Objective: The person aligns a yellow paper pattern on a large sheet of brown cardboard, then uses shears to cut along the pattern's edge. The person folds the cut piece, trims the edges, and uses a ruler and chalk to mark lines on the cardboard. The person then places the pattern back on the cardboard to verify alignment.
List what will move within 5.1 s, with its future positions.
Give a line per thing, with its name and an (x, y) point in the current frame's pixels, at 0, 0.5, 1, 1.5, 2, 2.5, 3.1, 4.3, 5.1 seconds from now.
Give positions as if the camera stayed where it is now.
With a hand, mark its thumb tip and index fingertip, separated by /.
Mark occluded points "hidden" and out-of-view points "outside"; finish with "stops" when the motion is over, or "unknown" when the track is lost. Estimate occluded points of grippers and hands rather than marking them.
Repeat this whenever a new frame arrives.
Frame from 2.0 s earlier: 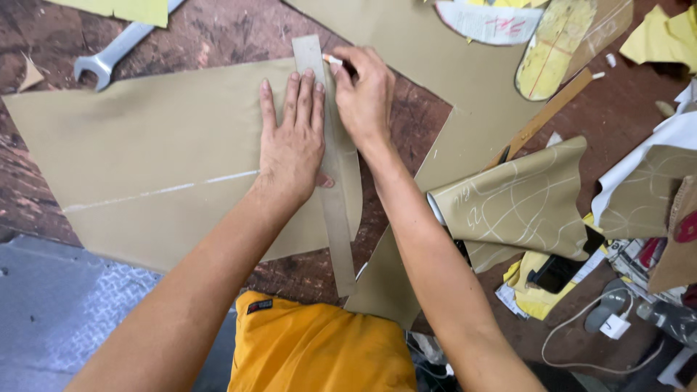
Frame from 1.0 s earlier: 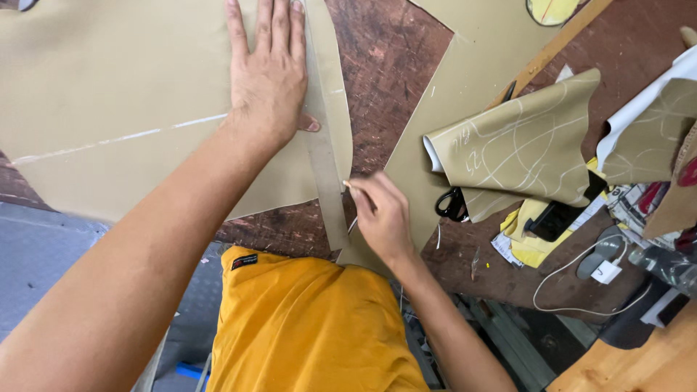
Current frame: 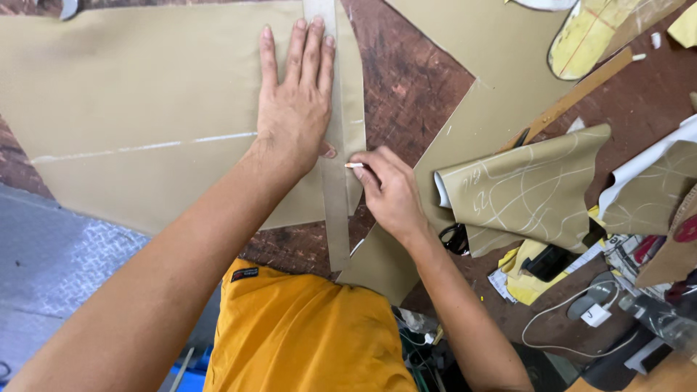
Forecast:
long flat ruler: (331, 131) (331, 131) (331, 131) (331, 131) (331, 131) (331, 131) (338, 110) (450, 105) (415, 130)
small white chalk: (354, 166) (346, 95) outside hidden hidden hidden hidden hidden hidden
tan cut panel with curved end and chalk lines: (185, 118) (185, 118) (185, 118) (185, 118) (185, 118) (185, 118) (186, 138) (208, 151) (191, 149)
left hand: (323, 155)/(325, 37) (322, 154)/(324, 38) (321, 153)/(319, 39) (320, 156)/(322, 40) (323, 156)/(330, 33) (332, 139)/(310, 52) (291, 194)/(257, 133) (293, 201)/(261, 143) (259, 191)/(209, 132)
right hand: (358, 169)/(356, 158) (354, 101)/(350, 92) outside (350, 54)/(347, 50) (370, 242)/(366, 236) (394, 237)/(383, 233) (347, 250)/(370, 230) (422, 235)/(433, 223) (358, 164)/(391, 156)

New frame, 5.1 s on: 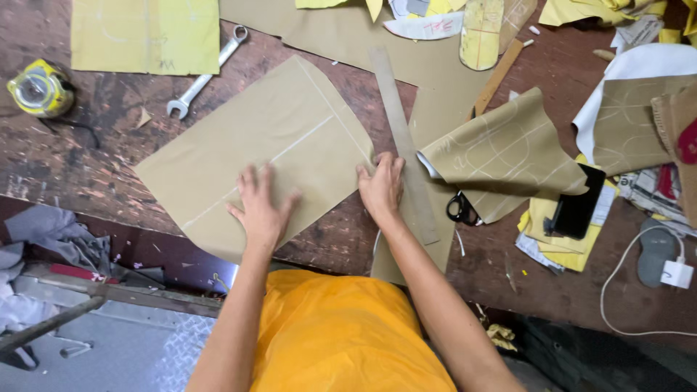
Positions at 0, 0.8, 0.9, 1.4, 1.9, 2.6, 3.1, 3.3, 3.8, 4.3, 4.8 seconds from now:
tan cut panel with curved end and chalk lines: (259, 160) (262, 157) (276, 165) stops
yellow paper pattern with curved end: (146, 24) (146, 24) (146, 24) outside outside (255, 136) (261, 148) (265, 148) (269, 154) (273, 155) (276, 163)
left hand: (300, 194)/(267, 161) (249, 194)/(245, 153) (231, 172)/(235, 136) (185, 78)/(176, 40) (197, 93)/(205, 90) (238, 142)/(244, 120) (233, 159)/(238, 127) (233, 156)/(236, 127) (233, 153)/(235, 124) (250, 148)/(254, 123) (291, 135)/(295, 106)
right hand: (360, 166)/(379, 155) (325, 122)/(342, 104) (292, 140)/(308, 120) (289, 161)/(310, 144) (292, 150)/(309, 141) (316, 210)/(323, 206) (321, 210)/(333, 204) (320, 213)/(332, 207) (318, 209)/(331, 203) (308, 174)/(335, 153) (303, 170)/(332, 147)

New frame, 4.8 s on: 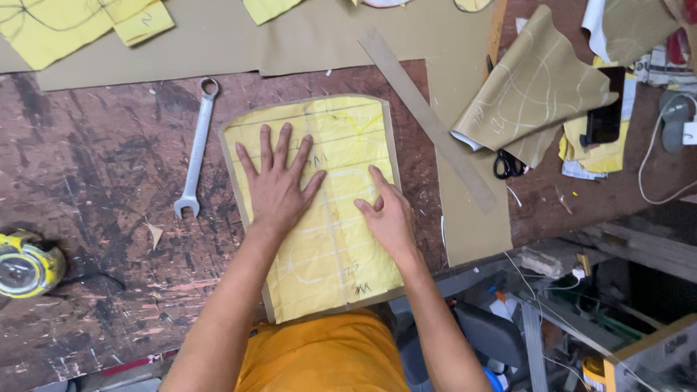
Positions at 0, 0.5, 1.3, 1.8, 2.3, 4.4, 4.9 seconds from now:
yellow paper pattern with curved end: (321, 208) (325, 205) (325, 205) (325, 205) (325, 205) (150, 175) outside
left hand: (323, 172)/(309, 135) (329, 172)/(311, 129) (318, 158)/(307, 127) (319, 156)/(309, 128) (321, 157)/(312, 131) (113, 183)/(44, 146) (220, 254)/(173, 231)
right hand: (357, 204)/(374, 163) (359, 207)/(376, 167) (340, 119)/(340, 89) (319, 109)/(312, 86) (317, 101)/(308, 88) unknown

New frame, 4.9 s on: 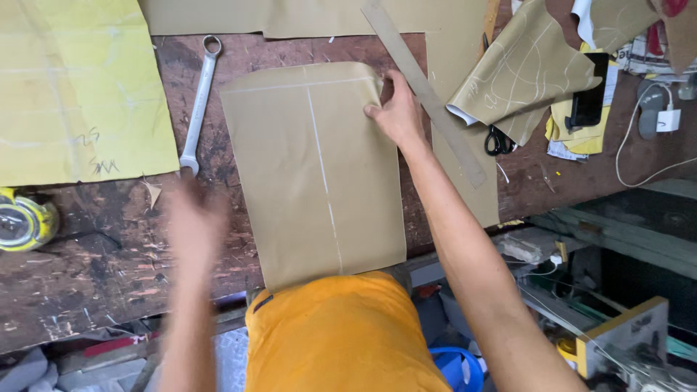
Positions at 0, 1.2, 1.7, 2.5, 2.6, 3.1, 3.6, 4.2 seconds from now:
tan cut panel with curved end and chalk lines: (321, 174) (273, 202) (274, 195) stops
yellow tape measure: (22, 221) (22, 221) (22, 221) (22, 221) (22, 221) (44, 227) (239, 273) (244, 292)
left hand: (218, 193)/(175, 168) (335, 239)/(299, 205) (261, 269)/(225, 261) (75, 274)/outside (43, 253)/outside (52, 250)/(1, 208) (229, 309)/(230, 248) (253, 301)/(253, 269)
right hand: (369, 112)/(389, 80) (401, 227)/(409, 232) (458, 217)/(454, 201) (413, 154)/(421, 140) (409, 144)/(417, 131) (318, 204)/(320, 186) (244, 270)/(247, 263) (432, 162)/(440, 146)

